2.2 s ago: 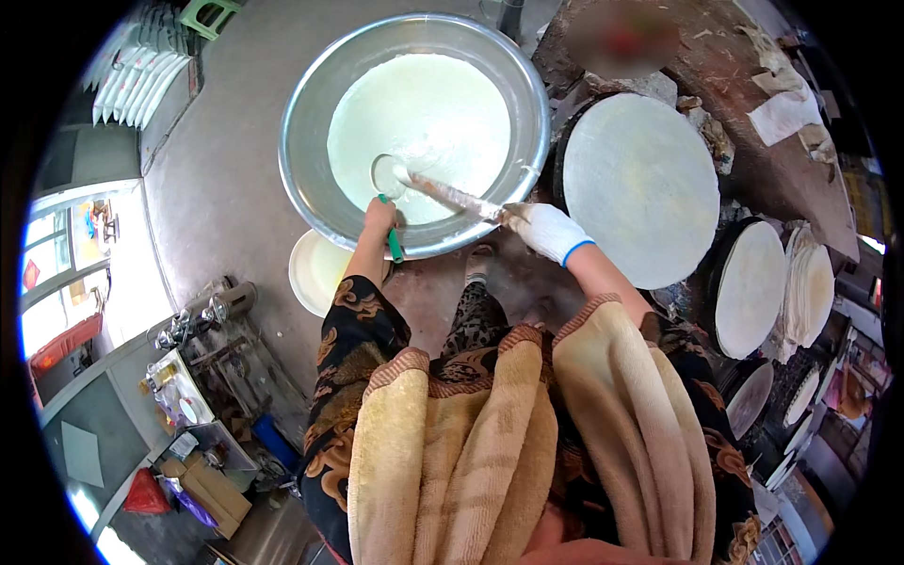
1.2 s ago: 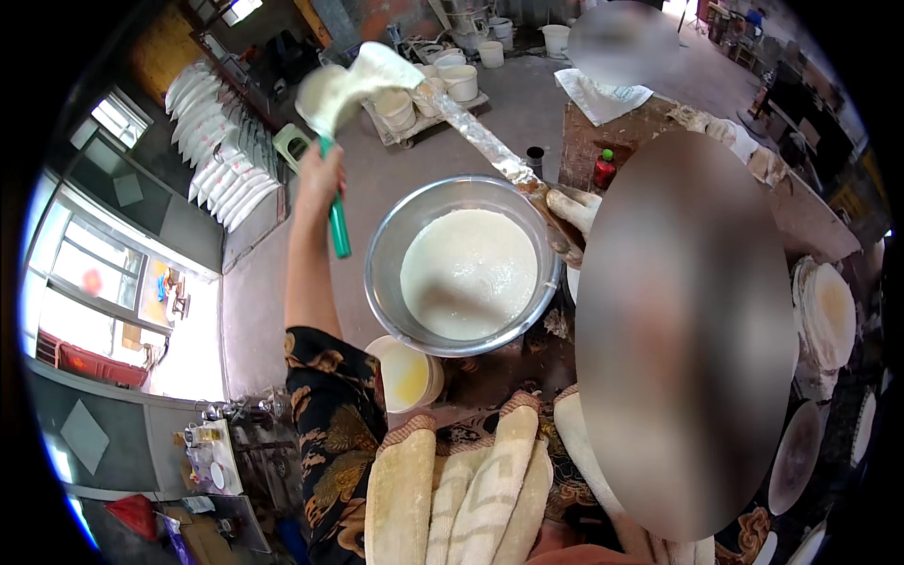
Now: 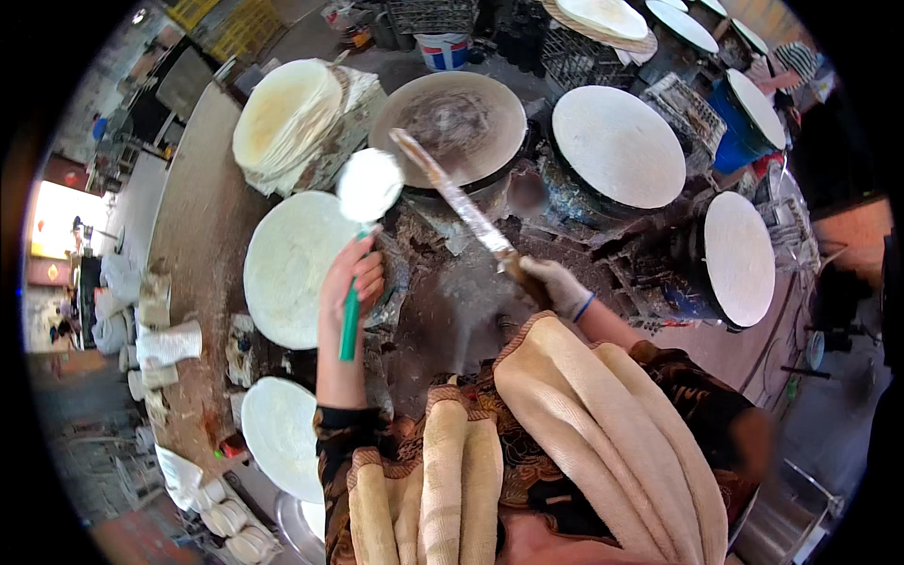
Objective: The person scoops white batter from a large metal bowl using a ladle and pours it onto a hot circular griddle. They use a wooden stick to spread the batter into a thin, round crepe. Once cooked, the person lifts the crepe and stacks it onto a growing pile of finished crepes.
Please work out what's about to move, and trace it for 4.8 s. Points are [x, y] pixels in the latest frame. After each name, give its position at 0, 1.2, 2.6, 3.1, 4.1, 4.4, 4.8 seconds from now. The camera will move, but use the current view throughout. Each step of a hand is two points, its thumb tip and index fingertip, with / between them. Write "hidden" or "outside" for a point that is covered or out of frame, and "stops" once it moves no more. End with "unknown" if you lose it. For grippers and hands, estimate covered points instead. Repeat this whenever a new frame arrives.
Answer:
metal ladle with green handle: [363, 233] [449, 95] [369, 136] [370, 162] [402, 213] [435, 226] [339, 205]
flat wooden spreading stick: [469, 215] [487, 111] [442, 128] [439, 138] [436, 136] [434, 119] [459, 113]
left hand: [365, 239]/[375, 228] [428, 110]/[445, 90] [364, 163]/[362, 135] [369, 195]/[361, 165] [410, 247]/[392, 220] [434, 262]/[424, 229] [354, 219]/[359, 222]
right hand: [524, 258]/[514, 272] [476, 158]/[481, 166] [482, 158]/[482, 162] [487, 156]/[486, 157] [491, 120]/[492, 126] [477, 106]/[479, 110] [503, 97]/[498, 100]

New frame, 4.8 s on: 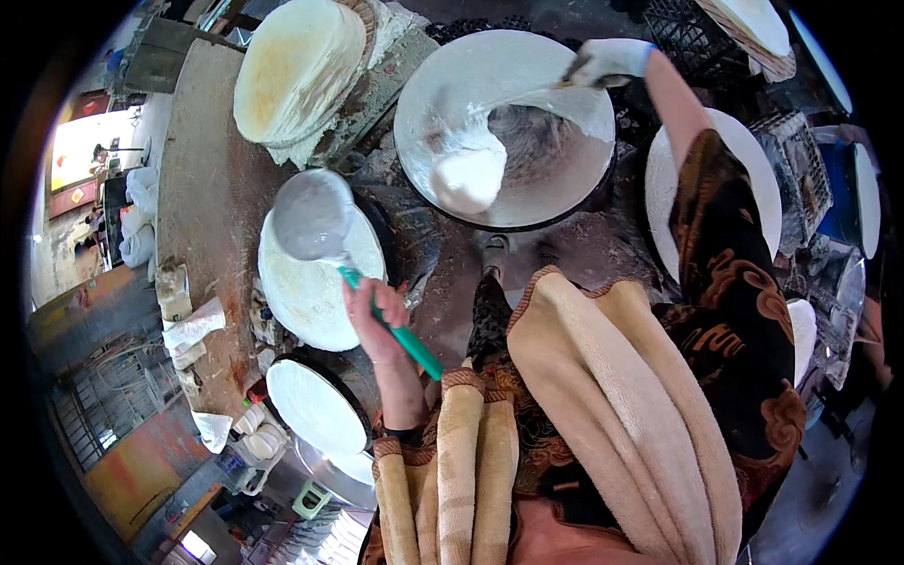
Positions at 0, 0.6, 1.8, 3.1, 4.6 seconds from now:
metal ladle with green handle: [343, 266] [293, 292] [290, 321] [356, 267] [455, 146]
flat wooden spreading stick: [516, 97] [596, 177] [543, 146] [589, 150] [530, 134]
left hand: [362, 285]/[368, 288] [291, 303]/[296, 283] [294, 336]/[302, 313] [357, 277]/[369, 282] [461, 147]/[462, 153]
right hand: [580, 90]/[572, 87] [679, 221]/[678, 205] [585, 229]/[596, 221] [577, 211]/[577, 196] [552, 206]/[552, 192]

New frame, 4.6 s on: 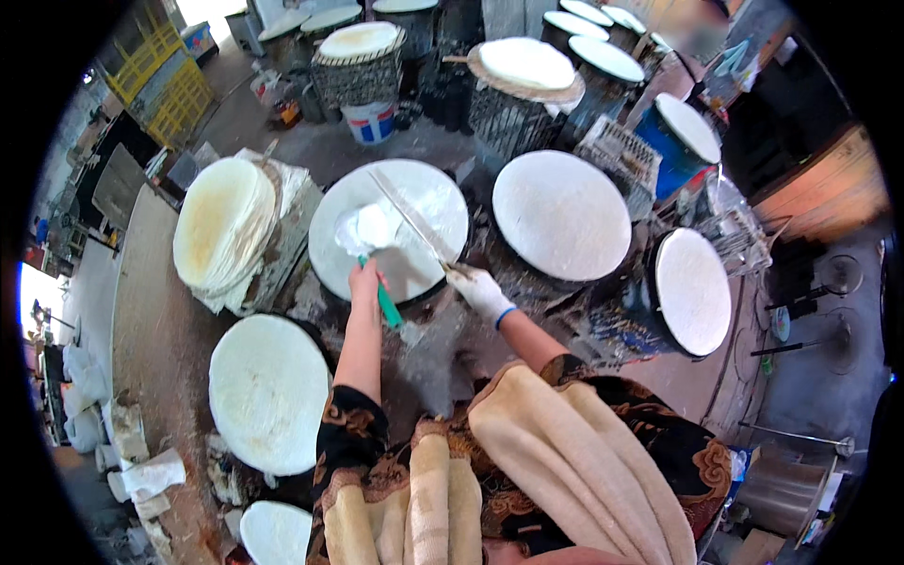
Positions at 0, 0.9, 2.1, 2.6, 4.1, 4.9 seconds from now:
metal ladle with green handle: [364, 258] [347, 298] [352, 558] [315, 547] [344, 563] outside
flat wooden spreading stick: [417, 226] [436, 256] outside [327, 559] outside outside
thin round cooked crepe: [271, 393] [271, 393] [275, 396] [222, 368] [215, 251] [215, 251]
left hand: [370, 258]/[371, 264] [345, 298]/[348, 316] [362, 561]/outside [325, 551]/[336, 560] outside outside
right hand: [449, 272]/[447, 268] [459, 303]/[459, 297] [344, 399]/[329, 404] [219, 335]/[216, 311] [294, 236]/[295, 241] [365, 365]/[369, 367]

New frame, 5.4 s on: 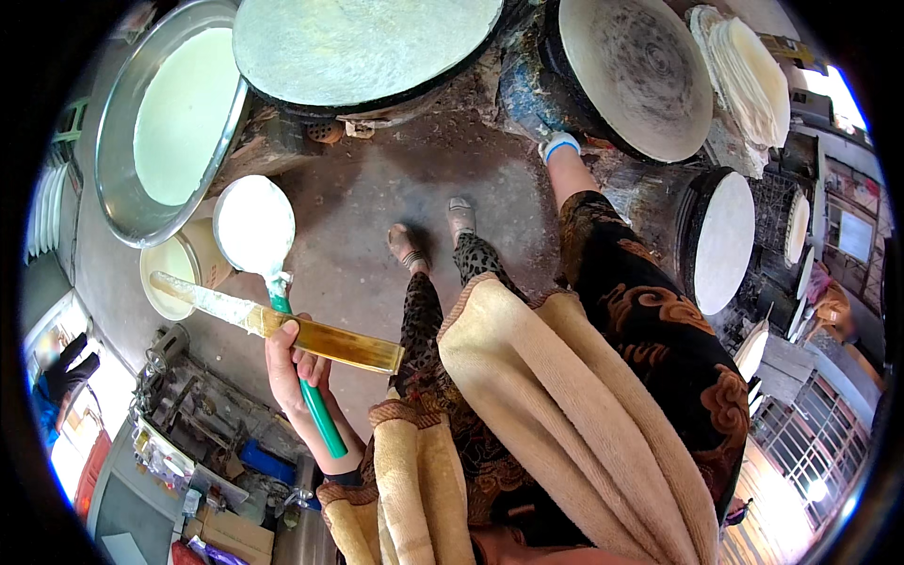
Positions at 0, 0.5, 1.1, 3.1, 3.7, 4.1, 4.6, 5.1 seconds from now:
metal ladle with green handle: [277, 290] [272, 294] [275, 245] hidden outside [668, 98] [673, 52] [646, 9]
flat wooden spreading stick: [275, 323] [271, 326] [258, 273] [136, 54] [559, 66] [660, 152] [668, 159] [665, 71]
left hand: [284, 319]/[287, 332] [280, 323]/[284, 333] [297, 261]/[296, 273] unknown
right hand: [562, 134]/[554, 133] [563, 142]/[558, 140] [423, 227]/[394, 219] [175, 40]/[190, 55] [597, 208]/[618, 185] [641, 213]/[617, 201] [640, 219]/[635, 212] [641, 105]/[622, 108]

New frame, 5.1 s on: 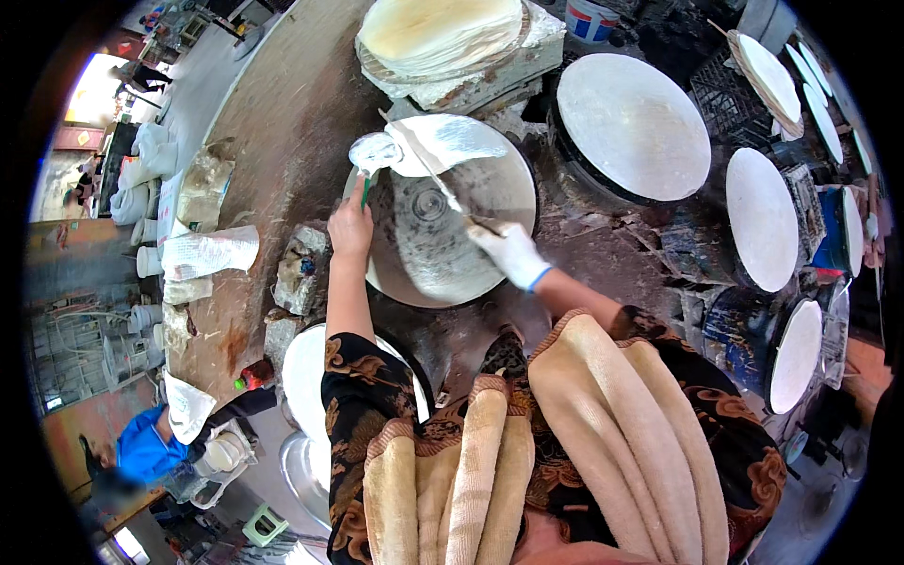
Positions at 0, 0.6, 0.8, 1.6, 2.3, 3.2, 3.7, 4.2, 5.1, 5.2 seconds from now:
metal ladle with green handle: [369, 169] [344, 216] [350, 228] [378, 299] [447, 340] [358, 455] [333, 445] [340, 469] [351, 417] [351, 419]
flat wooden spreading stick: [438, 181] [416, 200] [493, 155] [422, 226] [423, 225] [475, 227] [450, 308] [478, 220] [467, 253] [483, 210]
left hand: [364, 207]/[360, 174] [349, 256]/[334, 227] [358, 270]/[340, 240] [398, 330]/[372, 313] [465, 371]/[442, 356] [354, 460]/[356, 449] [329, 449]/[327, 435] [348, 472]/[344, 459] [360, 430]/[358, 405] [362, 432]/[360, 406]
right hand: [473, 234]/[477, 233] [474, 235]/[475, 241] [530, 185]/[523, 175] [487, 226]/[488, 221] [479, 164]/[475, 164] [528, 148]/[522, 143] [503, 340]/[513, 343] [541, 261]/[544, 246] [536, 277]/[546, 267] [556, 240]/[562, 229]

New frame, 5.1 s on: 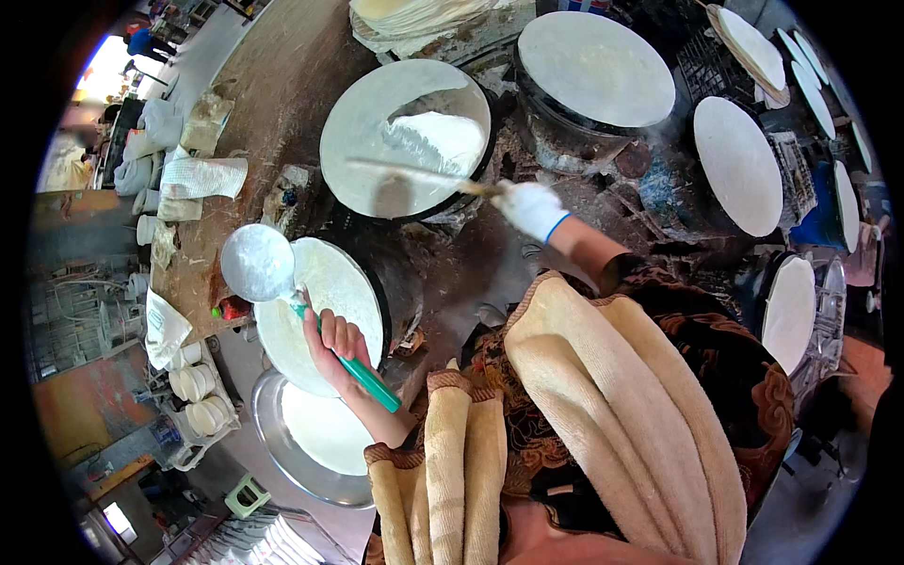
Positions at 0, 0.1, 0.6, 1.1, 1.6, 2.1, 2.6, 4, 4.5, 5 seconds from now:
metal ladle with green handle: [295, 301] [295, 301] [308, 283] [311, 270] [371, 255] [377, 234] [369, 179] [406, 204] [529, 266] [580, 339]
flat wooden spreading stick: [431, 177] [447, 137] [460, 120] [473, 93] [416, 131] [453, 117] [464, 119] [473, 226] [512, 273] [567, 360]
left hand: [303, 316]/[304, 289] [304, 316]/[305, 289] [315, 293]/[323, 279] [319, 287]/[328, 276] [374, 263]/[379, 262] [381, 237]/[387, 244] [374, 175]/[379, 177] [389, 200]/[414, 195] [521, 278]/[521, 287] [567, 355]/[566, 369]
right hand: [497, 199]/[509, 194] [516, 164]/[525, 158] [522, 147]/[530, 144] [534, 124]/[540, 118] [446, 164]/[442, 172] [473, 136]/[470, 135] [501, 169]/[495, 165] [520, 277]/[516, 258] [580, 308]/[566, 305] [785, 255]/[785, 244]

